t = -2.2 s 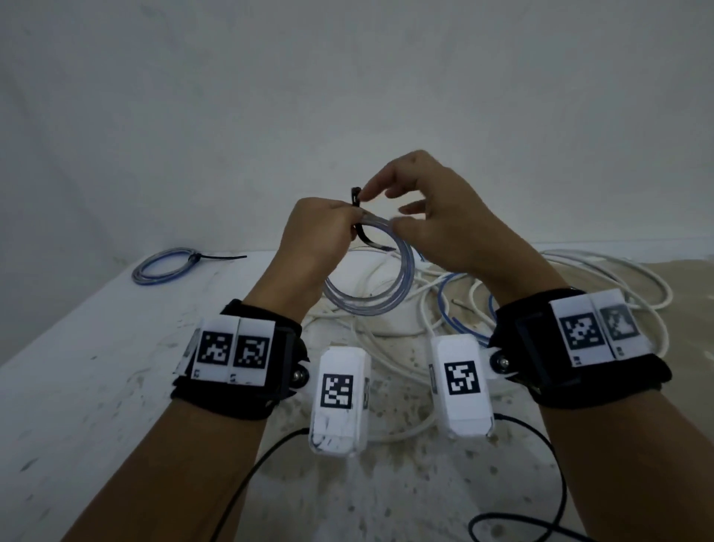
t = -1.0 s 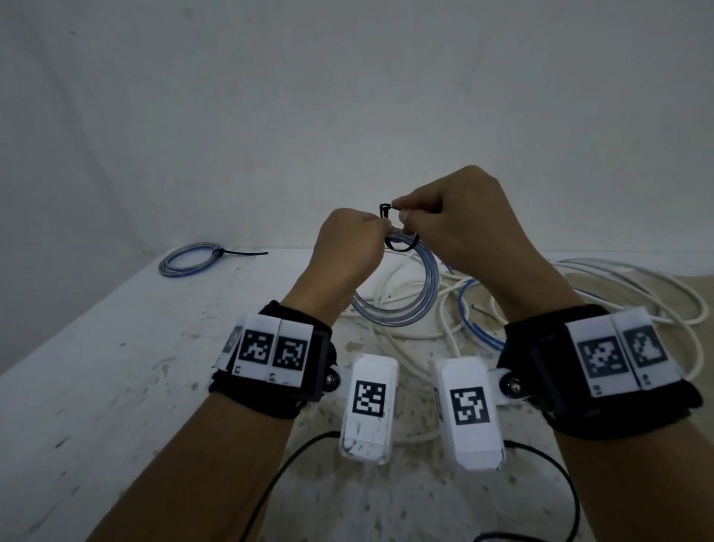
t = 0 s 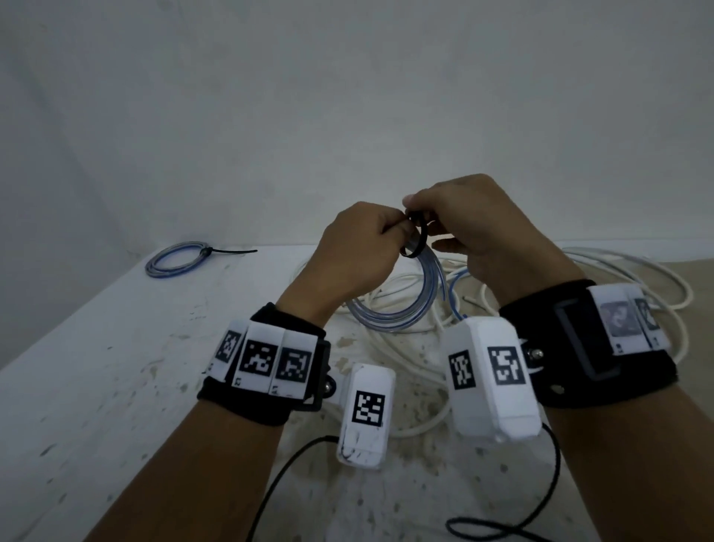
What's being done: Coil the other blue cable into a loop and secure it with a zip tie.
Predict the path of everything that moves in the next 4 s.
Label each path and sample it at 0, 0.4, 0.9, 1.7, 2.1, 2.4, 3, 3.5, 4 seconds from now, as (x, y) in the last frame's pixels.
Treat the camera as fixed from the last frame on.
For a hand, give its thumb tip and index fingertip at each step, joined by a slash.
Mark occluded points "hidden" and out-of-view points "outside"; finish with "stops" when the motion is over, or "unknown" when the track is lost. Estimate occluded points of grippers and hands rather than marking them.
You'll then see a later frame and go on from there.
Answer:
gray-blue coiled cable: (394, 285) (409, 284) (400, 264) (411, 266) (414, 274) (411, 275) (418, 277) (422, 281) (421, 288)
black zip tie: (415, 235) (423, 223) (429, 200) (428, 189) (437, 194) (432, 195) (431, 188) (437, 193) (437, 206)
left hand: (407, 220)/(415, 249) (412, 220)/(407, 249) (387, 196)/(413, 207) (400, 195)/(428, 203) (412, 204)/(423, 230) (405, 212)/(410, 239) (407, 213)/(424, 228) (417, 210)/(413, 239) (419, 225)/(412, 257)
right hand: (405, 202)/(411, 213) (429, 177)/(426, 195) (426, 176)/(433, 201) (415, 181)/(423, 198) (427, 191)/(436, 204) (424, 195)/(430, 208) (423, 189)/(417, 197) (428, 187)/(423, 210) (430, 201)/(428, 224)

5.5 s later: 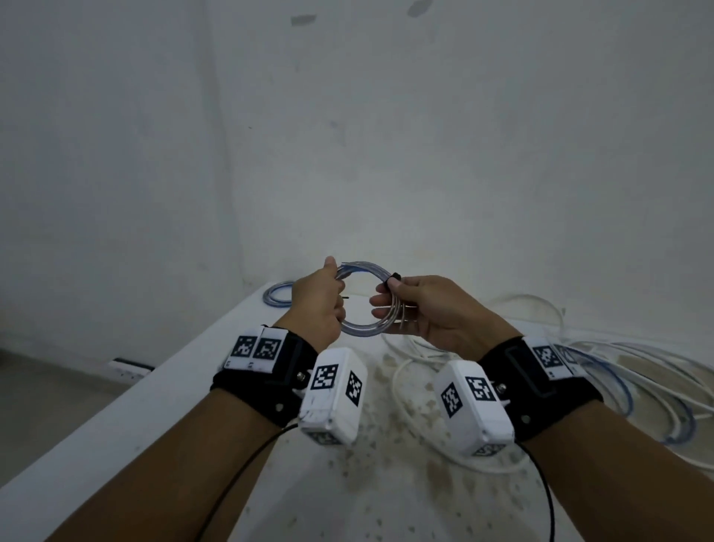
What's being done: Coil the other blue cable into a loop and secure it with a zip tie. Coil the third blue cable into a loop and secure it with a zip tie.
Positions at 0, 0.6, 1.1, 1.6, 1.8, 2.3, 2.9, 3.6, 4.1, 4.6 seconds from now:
gray-blue coiled cable: (365, 298) (296, 279) (281, 288) stops
black zip tie: (394, 279) (323, 271) (320, 281) (318, 290) (318, 290) (318, 290) (318, 290) (318, 290) hidden hidden
bright blue cable: (625, 397) (625, 397) (625, 397) (625, 397) (625, 397) (625, 397) (658, 393) (615, 365) (554, 334) (557, 339)
left hand: (332, 258)/(345, 272) (279, 319)/(282, 323) (275, 327)/(287, 317) (278, 325)/(285, 326) (297, 320)/(300, 322) (468, 335)/(472, 338) (551, 379)/(555, 385) (498, 291)/(492, 299) (426, 238)/(421, 248) (431, 225)/(449, 236)
right hand: (389, 281)/(378, 292) (316, 275)/(309, 279) (291, 279)/(294, 283) (335, 286)/(337, 292) (409, 291)/(413, 301) (605, 400)/(640, 419) (602, 407)/(624, 398) (606, 391)/(622, 417) (634, 392)/(668, 427) (547, 323)/(574, 349)

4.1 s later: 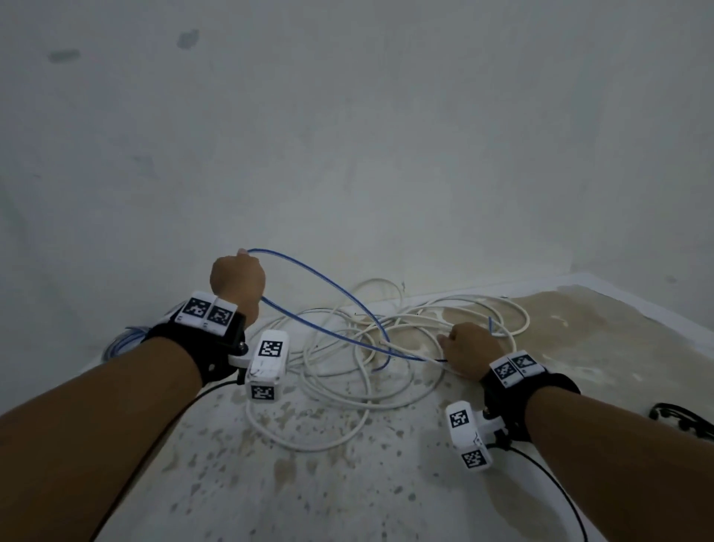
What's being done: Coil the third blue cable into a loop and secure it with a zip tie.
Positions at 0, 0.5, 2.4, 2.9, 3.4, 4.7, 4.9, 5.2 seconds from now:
bright blue cable: (335, 313) (319, 317) hidden (321, 356) (316, 366) (338, 322) (363, 308) (334, 300)
left hand: (239, 255)/(245, 264) (235, 243)/(250, 249) unknown
right hand: (439, 335)/(460, 354) (352, 302)/(374, 318) unknown

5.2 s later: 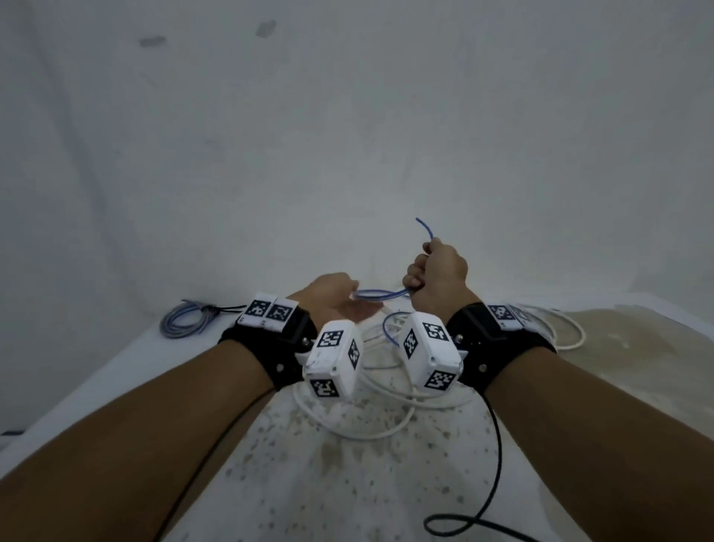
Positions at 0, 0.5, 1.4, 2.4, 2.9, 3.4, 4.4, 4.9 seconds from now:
bright blue cable: (390, 294) (380, 301) (402, 311) (380, 318) (381, 323) (398, 259) (440, 244) (397, 251)
left hand: (361, 287)/(367, 294) (334, 261)/(345, 262) (385, 249)/(385, 263) (373, 249)/(367, 264) (380, 261)/(375, 274) (360, 247)/(358, 278) (412, 254)/(416, 261) (376, 245)/(381, 255)
right hand: (431, 248)/(423, 251) (388, 256)/(383, 279) (396, 258)/(389, 267) (371, 247)/(362, 273) (379, 274)/(378, 283) (404, 222)/(399, 232) (490, 203)/(479, 212) (429, 233)/(421, 243)

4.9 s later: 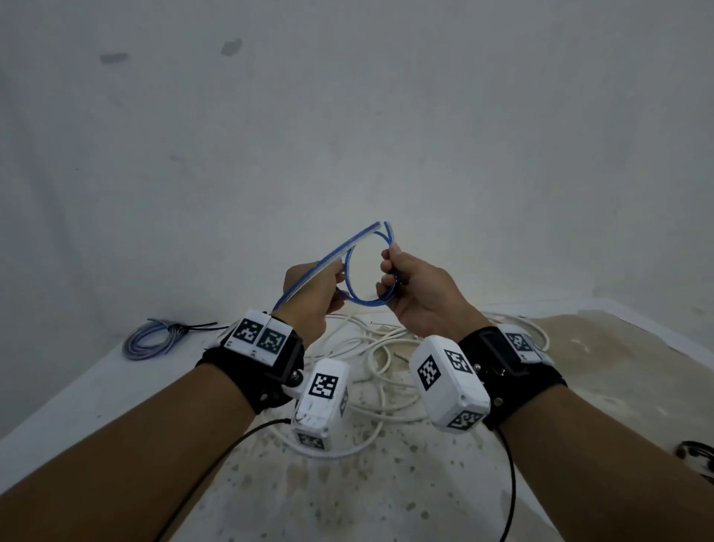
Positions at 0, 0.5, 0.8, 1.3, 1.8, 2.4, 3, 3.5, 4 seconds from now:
bright blue cable: (359, 266) (340, 278) (346, 275) (352, 274) (356, 279) (341, 279) (334, 300) (327, 302) (324, 313)
left hand: (339, 260)/(344, 269) (316, 254)/(321, 260) (336, 264)/(339, 259) (341, 290)/(343, 296) (333, 290)/(337, 280) (320, 264)/(326, 265) (324, 264)/(336, 269) (340, 264)/(344, 273) (322, 250)/(325, 261)
right hand: (389, 247)/(381, 257) (356, 271)/(350, 268) (371, 240)/(366, 250) (379, 249)/(372, 259) (386, 257)/(380, 266) (371, 272)/(367, 277) (362, 282)/(358, 292) (357, 284)/(349, 298) (350, 287)/(337, 282)

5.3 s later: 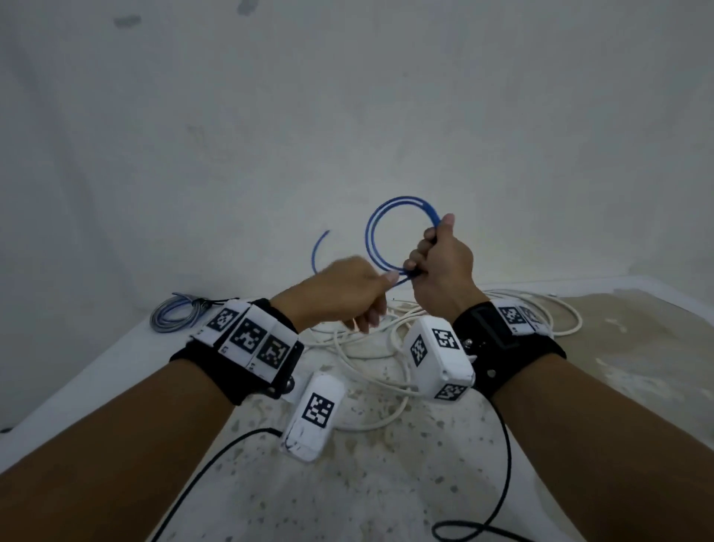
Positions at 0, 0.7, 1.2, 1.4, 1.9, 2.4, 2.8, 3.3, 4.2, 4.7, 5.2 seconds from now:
bright blue cable: (399, 237) (372, 245) (355, 269) (356, 274) (350, 289) (352, 295) (355, 306) (412, 328) (548, 379) (553, 394) (549, 385)
left hand: (395, 264)/(379, 306) (335, 217)/(348, 209) (335, 224)/(352, 223) (338, 226)/(354, 226) (357, 238)/(365, 251) (364, 254)/(373, 256) (370, 262)/(379, 264) (419, 290)/(417, 293) (557, 326)/(551, 338) (565, 340)/(562, 352) (561, 333)/(556, 345)
right hand: (448, 217)/(426, 238) (406, 231)/(387, 251) (386, 240)/(374, 262) (384, 241)/(375, 264) (381, 254)/(368, 279) (381, 253)/(369, 279) (374, 263)/(373, 285) (429, 285)/(427, 310) (624, 345)/(628, 370) outside outside

